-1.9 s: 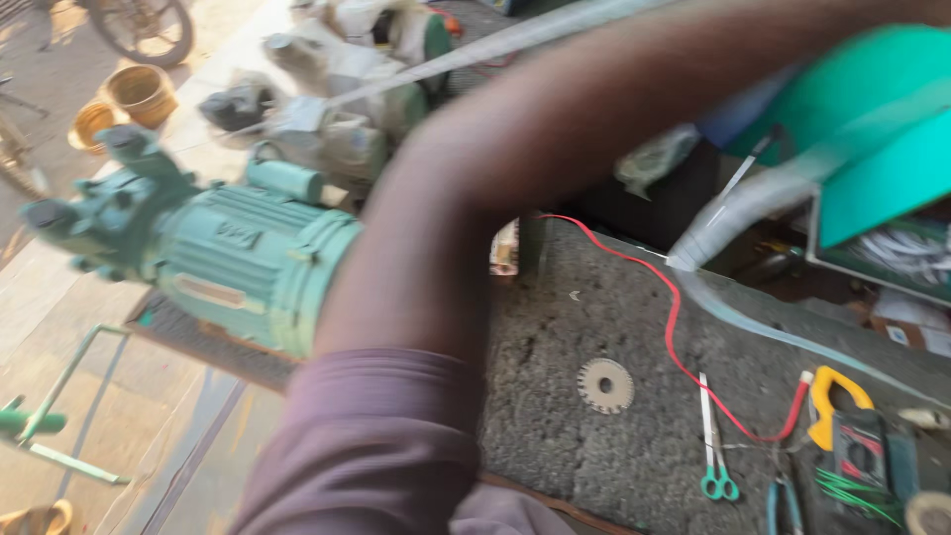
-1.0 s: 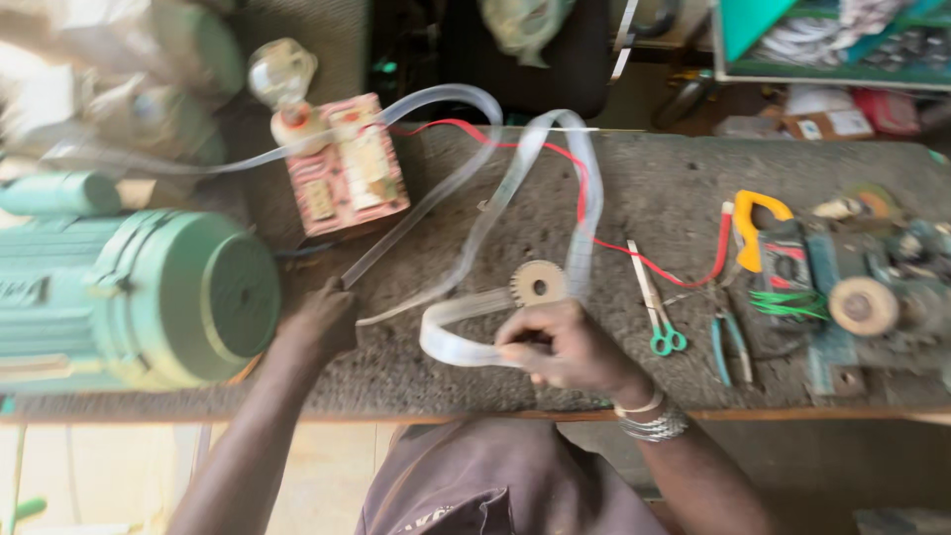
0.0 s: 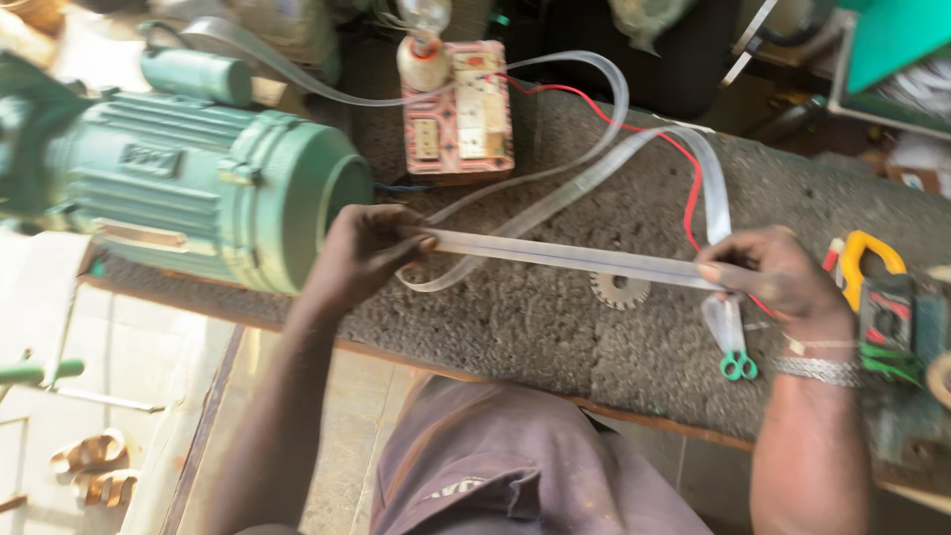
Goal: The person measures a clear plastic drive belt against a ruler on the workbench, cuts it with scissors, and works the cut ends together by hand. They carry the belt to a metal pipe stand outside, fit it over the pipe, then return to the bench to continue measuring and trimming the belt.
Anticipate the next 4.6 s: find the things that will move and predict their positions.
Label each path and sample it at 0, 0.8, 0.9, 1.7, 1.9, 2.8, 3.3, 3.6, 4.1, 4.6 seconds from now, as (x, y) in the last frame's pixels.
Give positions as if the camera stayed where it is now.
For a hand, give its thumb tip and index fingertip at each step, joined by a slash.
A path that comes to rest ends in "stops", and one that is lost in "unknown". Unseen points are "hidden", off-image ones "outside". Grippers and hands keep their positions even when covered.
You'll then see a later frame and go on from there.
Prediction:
long translucent plastic strip: (475, 262) (469, 262) (471, 262) (462, 274) (458, 275) (479, 242) (461, 255) (461, 258) (456, 261) (454, 262)
short translucent plastic strip: (565, 257) (539, 234) (541, 233) (492, 266) (476, 264) (431, 264) stops
green-handled scissors: (733, 339) (733, 339) (733, 339) (733, 339) (733, 339) (747, 392) (613, 358) (605, 345) stops
left hand: (434, 244)/(434, 238) (404, 219)/(403, 214) (410, 216)/(404, 199) (609, 279)/(595, 301) (598, 270)/(582, 294) (577, 249)/(565, 273) (587, 259)/(572, 283) (581, 263)/(566, 289) stops
right hand: (710, 273)/(702, 268) (696, 252)/(691, 249) (690, 252)/(687, 248) (635, 274)/(633, 259) (727, 307)/(740, 296) (755, 441)/(763, 426) (615, 419)/(602, 383) (601, 397)/(596, 373) stops

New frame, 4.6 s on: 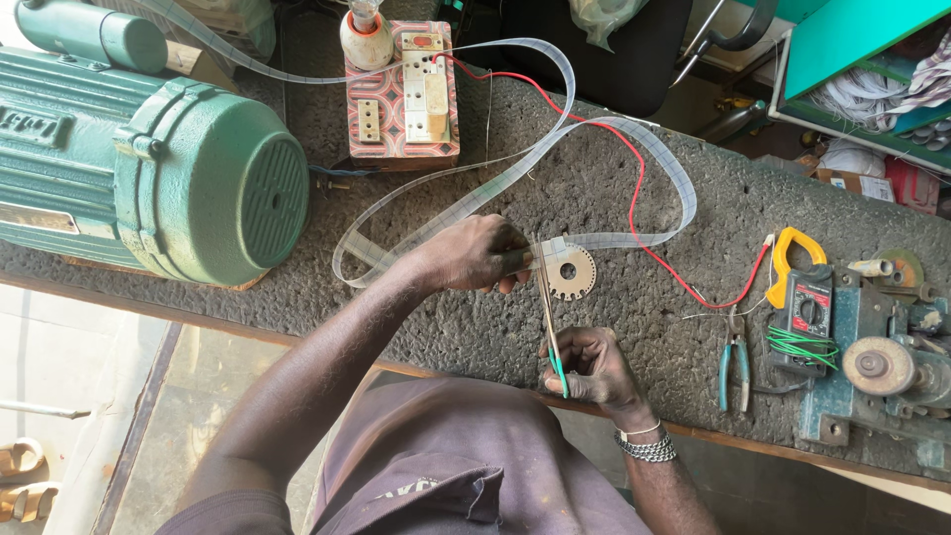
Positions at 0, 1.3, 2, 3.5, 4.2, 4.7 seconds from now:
short translucent plastic strip: (377, 259) (534, 308) (575, 289) (526, 276) (522, 280) (547, 273)
short translucent plastic strip: hidden (356, 317) (500, 317) (444, 369) stops
green-handled scissors: (551, 330) (669, 285) (654, 294) (577, 236) (557, 248) (735, 186)
round notched metal wire gauge: (568, 270) (568, 270) (568, 270) (568, 270) (560, 291) (619, 218)
left hand: (530, 256)/(516, 279) (520, 288)/(517, 287) (526, 283)/(519, 261) (476, 302)/(498, 282) (477, 307)/(482, 304) (484, 285)/(505, 263)
right hand: (549, 383)/(544, 358) (594, 316)/(606, 298) (566, 326)/(571, 304) (571, 257)/(569, 236) (565, 273)/(563, 248) (641, 220)/(658, 204)

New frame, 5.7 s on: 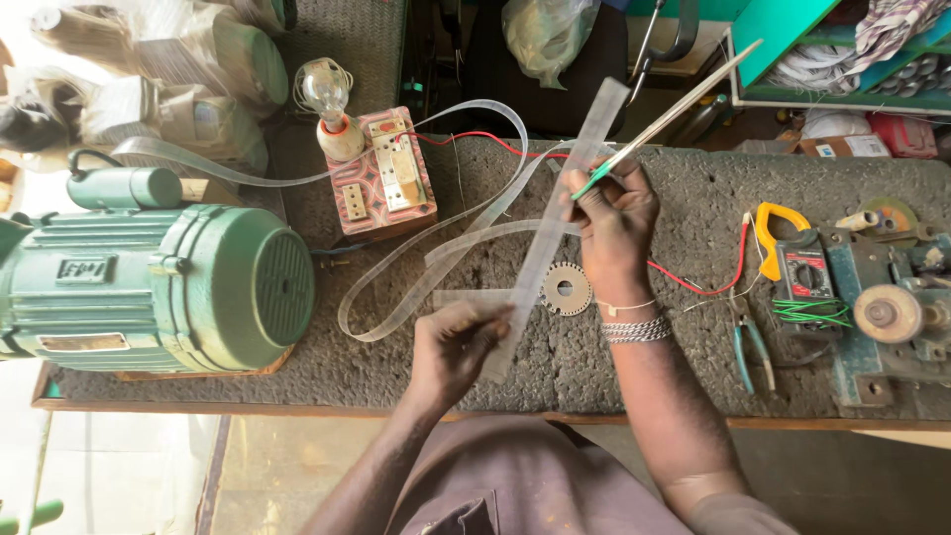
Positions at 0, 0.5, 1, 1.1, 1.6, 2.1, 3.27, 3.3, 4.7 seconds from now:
short translucent plastic strip: (553, 226) (450, 203) (479, 165) (479, 169) (472, 162) (476, 165) (525, 194) (525, 194) (557, 212)
green-handled scissors: (639, 141) (594, 242) (541, 353) (540, 351) (536, 340) (536, 336) (552, 327) (552, 327) (570, 333)
left hand: (505, 325)/(513, 307) (469, 256)/(467, 219) (501, 249)/(486, 188) (502, 255)/(483, 182) (501, 260)/(480, 176) (503, 258)/(481, 174) (541, 301)/(528, 206) (541, 301)/(529, 206) (563, 311)/(562, 215)
right hand: (574, 179)/(590, 169) (571, 298)/(569, 285) (539, 425)/(538, 387) (537, 421)/(540, 387) (534, 409)/(532, 376) (533, 407)/(533, 372) (536, 390)/(546, 365) (536, 389)/(546, 363) (550, 396)/(555, 361)

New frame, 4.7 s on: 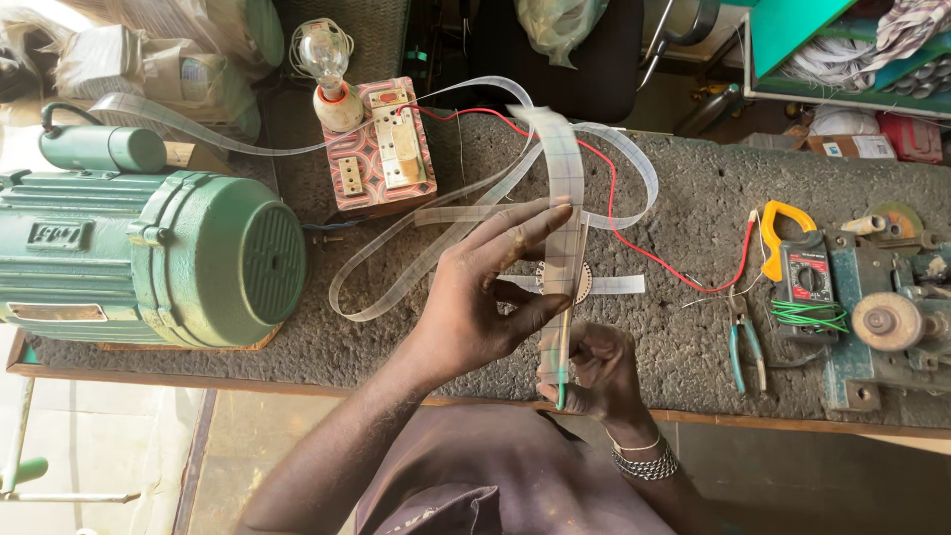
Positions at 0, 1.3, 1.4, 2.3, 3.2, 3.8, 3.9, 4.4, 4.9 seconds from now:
short translucent plastic strip: (566, 201) (573, 222) (573, 220) (583, 266) (572, 265) (574, 294) (575, 294) (575, 294) (561, 290)
green-handled scissors: (568, 324) (573, 316) (573, 316) (592, 297) (581, 293) (596, 269) (597, 269) (595, 271) (606, 255)
left hand: (564, 305)/(572, 205) (569, 291)/(576, 193) (570, 295)/(575, 195) (575, 332)/(591, 243) (584, 281)/(591, 179) (582, 305)/(594, 215) (583, 307)/(596, 216) (584, 308)/(594, 218) (564, 304)/(574, 215)
right hand: (543, 387)/(550, 352) (549, 380)/(558, 354) (550, 381)/(559, 354) (560, 363)/(571, 331) (557, 353)/(564, 325) (567, 342)/(571, 295) (569, 343)/(572, 293) (565, 339)/(572, 299) (564, 317)/(578, 295)

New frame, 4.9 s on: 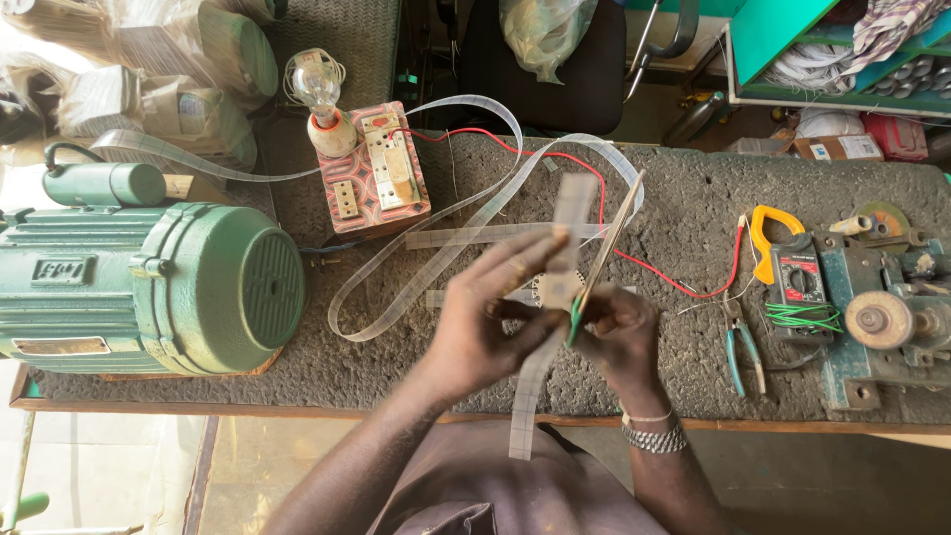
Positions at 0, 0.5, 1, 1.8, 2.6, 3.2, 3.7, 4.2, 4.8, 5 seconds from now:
short translucent plastic strip: (554, 305) (480, 268) (517, 297) (529, 341) (526, 342) (525, 309) (523, 295) (529, 302) (532, 296) (527, 308)
green-handled scissors: (597, 267) (541, 281) (532, 273) stops
left hand: (558, 317)/(562, 231) (483, 277)/(482, 247) (530, 294)/(522, 262) (531, 290)/(534, 290) (530, 302)/(526, 295) (528, 282)/(521, 275) (520, 285)/(524, 266) (525, 297)/(525, 281) (520, 278)/(515, 275) (524, 283)/(523, 271)
right hand: (560, 330)/(573, 307) (575, 302)/(575, 290) (551, 277)/(552, 264) (554, 295)/(553, 281) (543, 303)/(546, 289) (540, 291)/(560, 261) (544, 282)/(554, 263) (535, 293)/(549, 289) (549, 291)/(552, 280) (545, 284)/(548, 276)

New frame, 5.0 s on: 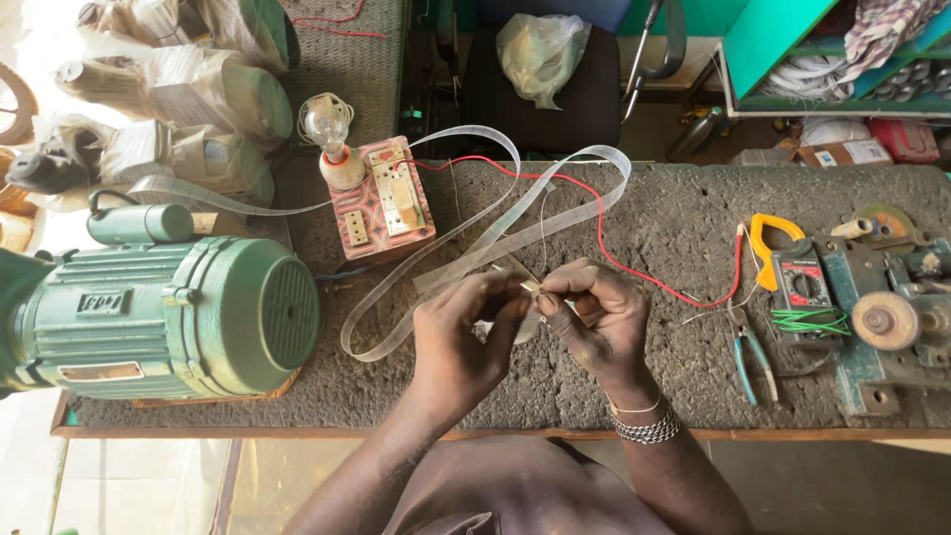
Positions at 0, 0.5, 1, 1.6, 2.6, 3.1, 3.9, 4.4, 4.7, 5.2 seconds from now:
short translucent plastic strip: (528, 324) (522, 336) (522, 300) (491, 313) (525, 314) (508, 328) (511, 336) (506, 345) (500, 338) (437, 277)
left hand: (523, 299)/(520, 288) (527, 304)/(525, 294) (519, 318)/(512, 306) (475, 251)/(480, 231) (521, 328)/(523, 317) (511, 305)/(510, 296) (511, 309)/(506, 301) (497, 302)/(496, 293) (505, 293)/(499, 288) (463, 306)/(461, 291)
right hand: (544, 301)/(546, 293) (537, 303)/(542, 292) (547, 308)/(551, 305) (498, 401)/(506, 391) (552, 245)/(560, 221) (527, 305)/(527, 294) (527, 312)/(525, 301) (541, 304)/(541, 302) (517, 305)/(533, 279) (484, 298)/(487, 284)

